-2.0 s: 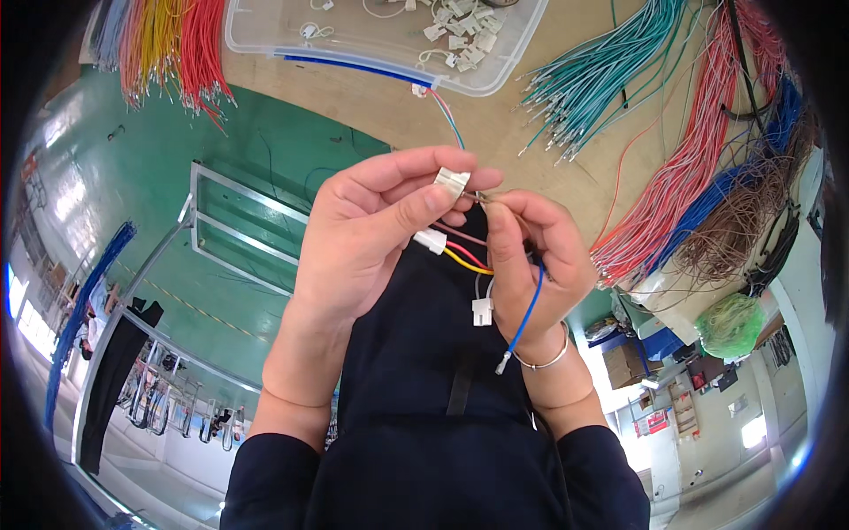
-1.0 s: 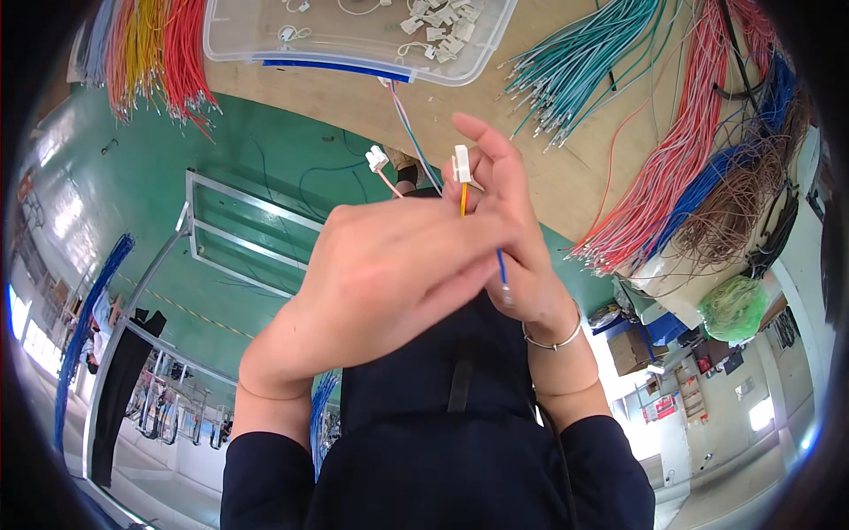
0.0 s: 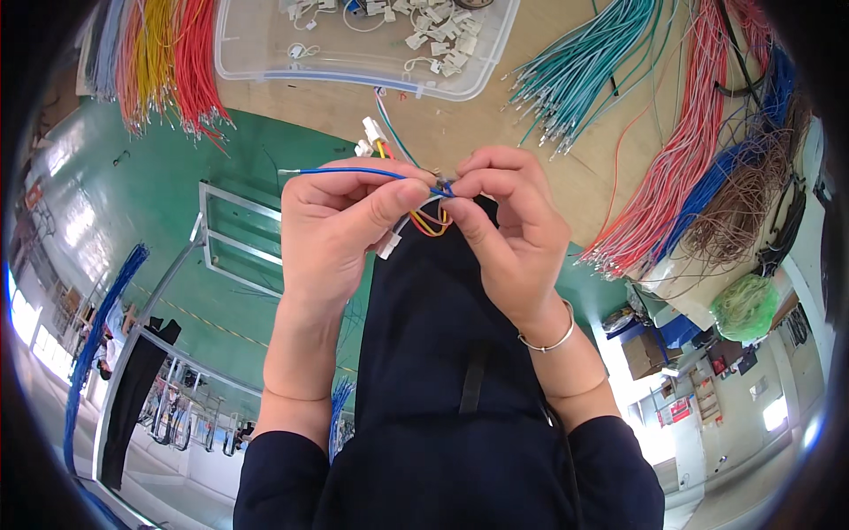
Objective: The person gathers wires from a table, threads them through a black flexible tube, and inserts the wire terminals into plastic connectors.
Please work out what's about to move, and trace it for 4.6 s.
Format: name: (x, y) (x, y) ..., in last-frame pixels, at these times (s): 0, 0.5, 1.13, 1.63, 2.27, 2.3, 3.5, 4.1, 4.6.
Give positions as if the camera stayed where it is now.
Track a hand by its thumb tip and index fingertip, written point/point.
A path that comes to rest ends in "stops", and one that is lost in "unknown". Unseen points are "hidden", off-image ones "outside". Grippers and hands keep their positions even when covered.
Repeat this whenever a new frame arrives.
multicolored wire harness with black tube and white connectors: (431, 199) (441, 200) (444, 164) (431, 176) (431, 173) (432, 174) (416, 181) (423, 180) (425, 179)
left hand: (421, 188)/(423, 177) (448, 216)/(453, 201) (403, 186)/(407, 162) (374, 176)/(400, 156) (369, 178)/(378, 150) (372, 182)/(378, 151) (384, 206)/(376, 169) (395, 190)/(394, 153) (384, 183)/(390, 152)
right hand: (460, 211)/(470, 193) (557, 164)/(532, 164) (494, 176)/(494, 157) (463, 203)/(466, 190) (475, 205)/(480, 197) (475, 206)/(480, 198) (473, 202)/(468, 188) (470, 198)/(461, 179) (461, 194)/(456, 188)

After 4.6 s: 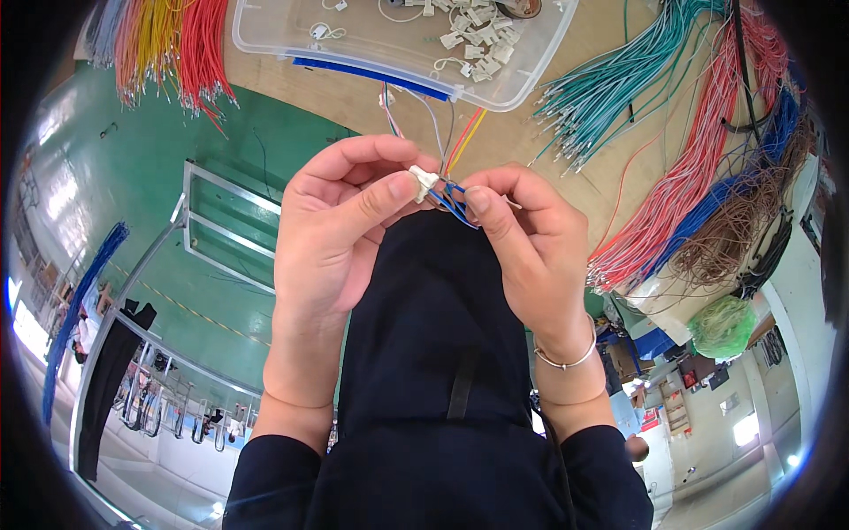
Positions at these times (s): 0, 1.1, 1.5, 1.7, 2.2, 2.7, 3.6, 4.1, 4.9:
multicolored wire harness with black tube and white connectors: (448, 180) (442, 165) (425, 167) (409, 176) (399, 150) (390, 150) (389, 158) (386, 160) (372, 169)
small gray-green connector clip: hidden hidden hidden hidden hidden (407, 207) (402, 229) (397, 227) (331, 239)
left hand: (409, 180)/(415, 148) (411, 179)/(398, 150) (407, 192)/(404, 170) (382, 194)/(386, 173) (385, 191)/(378, 164) (399, 221)/(397, 194) (378, 228)/(376, 184) (370, 227)/(361, 199) (326, 243)/(318, 223)
right hand: (483, 200)/(475, 192) (460, 188)/(462, 185) (439, 191)/(443, 187) (442, 148)/(444, 137) (512, 56)/(511, 48) (436, 213)/(433, 186) (414, 246)/(408, 209) (411, 248)/(409, 210) (433, 237)/(459, 196)

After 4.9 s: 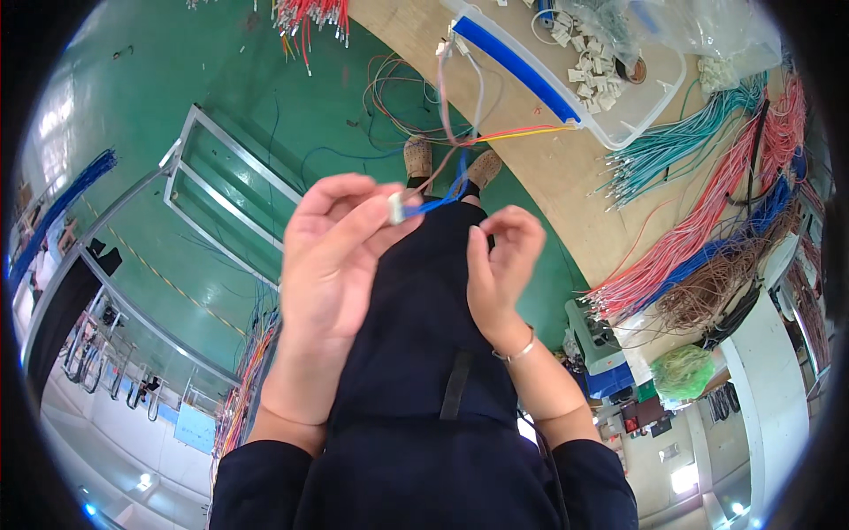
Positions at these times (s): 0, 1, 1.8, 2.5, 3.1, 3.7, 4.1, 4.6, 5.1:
multicolored wire harness with black tube and white connectors: (459, 148) outside outside outside outside outside outside outside hidden
left hand: (385, 212)/(378, 188) outside outside outside (509, 527)/(516, 514) unknown
right hand: (465, 235)/(503, 201) (392, 518)/(422, 506) outside unknown

